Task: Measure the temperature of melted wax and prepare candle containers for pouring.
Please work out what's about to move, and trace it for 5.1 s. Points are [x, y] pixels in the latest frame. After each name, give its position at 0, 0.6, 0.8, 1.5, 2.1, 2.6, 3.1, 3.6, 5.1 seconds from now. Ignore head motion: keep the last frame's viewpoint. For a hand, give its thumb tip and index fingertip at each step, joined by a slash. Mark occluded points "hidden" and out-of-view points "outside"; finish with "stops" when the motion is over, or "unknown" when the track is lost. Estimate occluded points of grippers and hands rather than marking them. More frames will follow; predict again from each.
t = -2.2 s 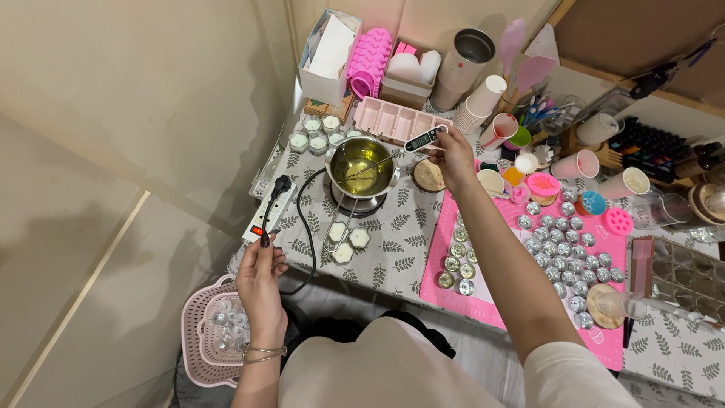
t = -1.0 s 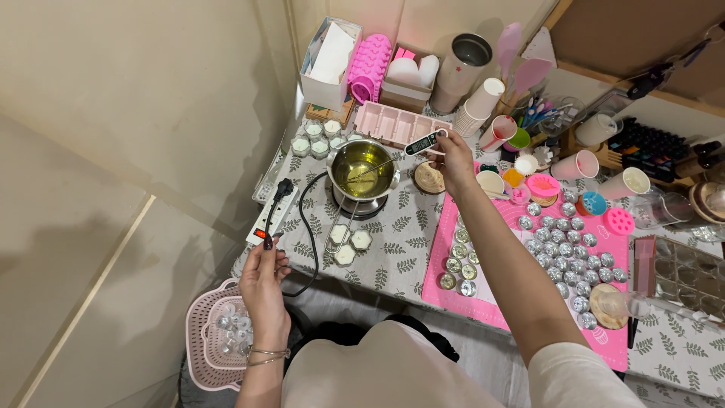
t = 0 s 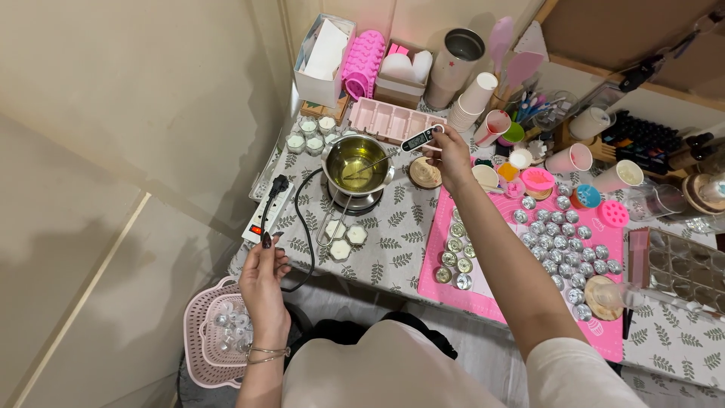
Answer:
digital probe thermometer: [413, 142] [415, 142] [416, 141] [415, 142] [412, 144] [411, 161] [410, 169] stops
left hand: [267, 247]/[277, 238] [270, 247]/[279, 239] [271, 246]/[280, 239] [270, 241]/[278, 233] [271, 238]/[282, 230] [292, 211]/[299, 209] [297, 196]/[303, 192] [291, 186]/[298, 185] [288, 188]/[295, 189]
right hand: [436, 134]/[432, 129] [438, 133]/[434, 128] [438, 134]/[435, 128] [439, 134]/[434, 128] [437, 137]/[433, 131] [434, 152]/[429, 146] [434, 162]/[431, 153] stops

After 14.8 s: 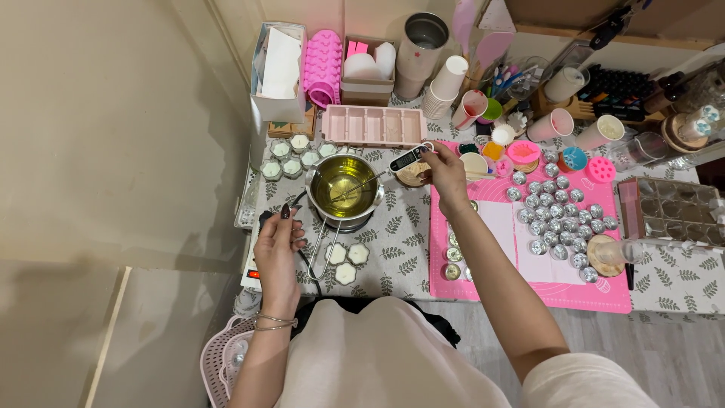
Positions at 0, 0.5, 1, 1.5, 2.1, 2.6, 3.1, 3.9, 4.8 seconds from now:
digital probe thermometer: [402, 161] [400, 163] [402, 160] [391, 171] [417, 186] [434, 181] [438, 181] [432, 195] [435, 210]
left hand: [287, 216]/[295, 214] [288, 216]/[296, 216] [288, 216]/[296, 214] [287, 226]/[294, 222] [380, 262]/[382, 247] [411, 222]/[408, 215] [428, 220]/[416, 212] [286, 100]/[280, 99] [285, 90]/[278, 86]
right hand: [425, 154]/[422, 144] [425, 154]/[421, 145] [425, 152]/[421, 143] [416, 178]/[408, 158] [444, 187]/[442, 169] [461, 182]/[454, 164] [468, 181]/[461, 165] [462, 199]/[464, 181] [461, 217]/[464, 199]

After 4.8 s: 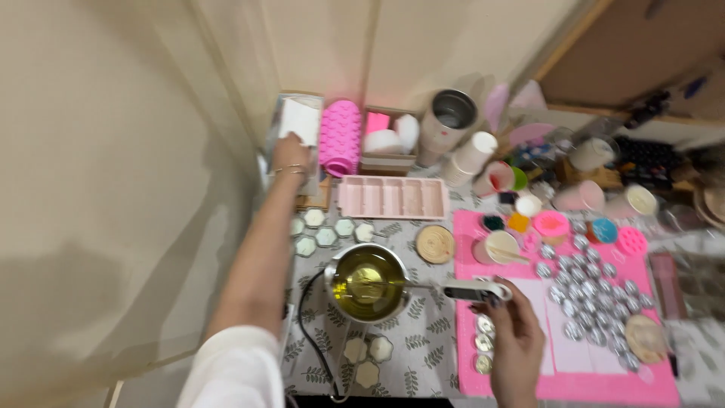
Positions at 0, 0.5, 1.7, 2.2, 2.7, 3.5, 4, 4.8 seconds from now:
digital probe thermometer: [462, 291] [445, 291] [469, 296] [466, 294] [469, 297] [469, 296] [472, 293] [470, 290]
white paper tissue: [299, 120] [299, 120] [299, 120] [323, 131] [317, 133] [278, 128] [304, 155] [304, 168]
left hand: [302, 147]/[295, 142] [289, 171]/[271, 159] [308, 163]/[302, 152] [303, 163]/[318, 140] [306, 164]/[311, 166] [249, 133]/[230, 121] [293, 181]/[289, 173] [278, 184]/[284, 177]
right hand: [493, 303]/[495, 281] [471, 305]/[472, 282] [501, 309]/[504, 286] [497, 306]/[500, 284] [501, 308]/[503, 287] [502, 306]/[503, 284] stops

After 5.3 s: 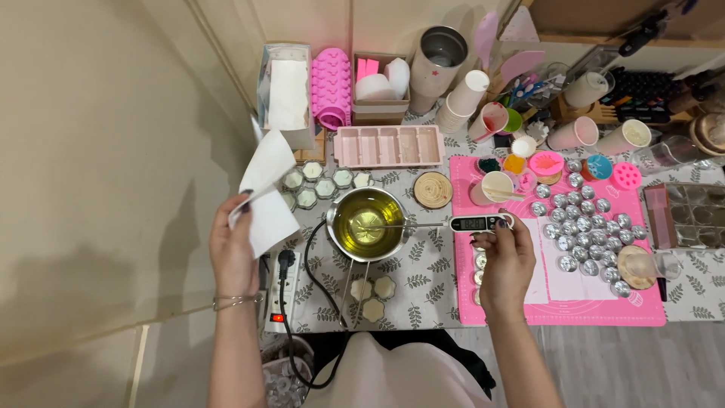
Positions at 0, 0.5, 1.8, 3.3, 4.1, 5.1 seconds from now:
digital probe thermometer: [469, 223] [468, 229] [506, 219] [690, 291] [706, 286] [660, 338]
white paper tissue: [265, 193] [276, 207] [380, 225] [526, 336] [569, 372] [580, 330]
left hand: [244, 211]/[247, 196] [256, 226]/[263, 209] [329, 231]/[343, 209] [519, 338]/[517, 337] [564, 369]/[557, 362] [543, 326]/[536, 313]
right hand: [502, 226]/[500, 216] [500, 231]/[497, 221] [551, 221]/[546, 220] [712, 262]/[705, 275] [722, 254]/[709, 266] [633, 315]/[622, 310]

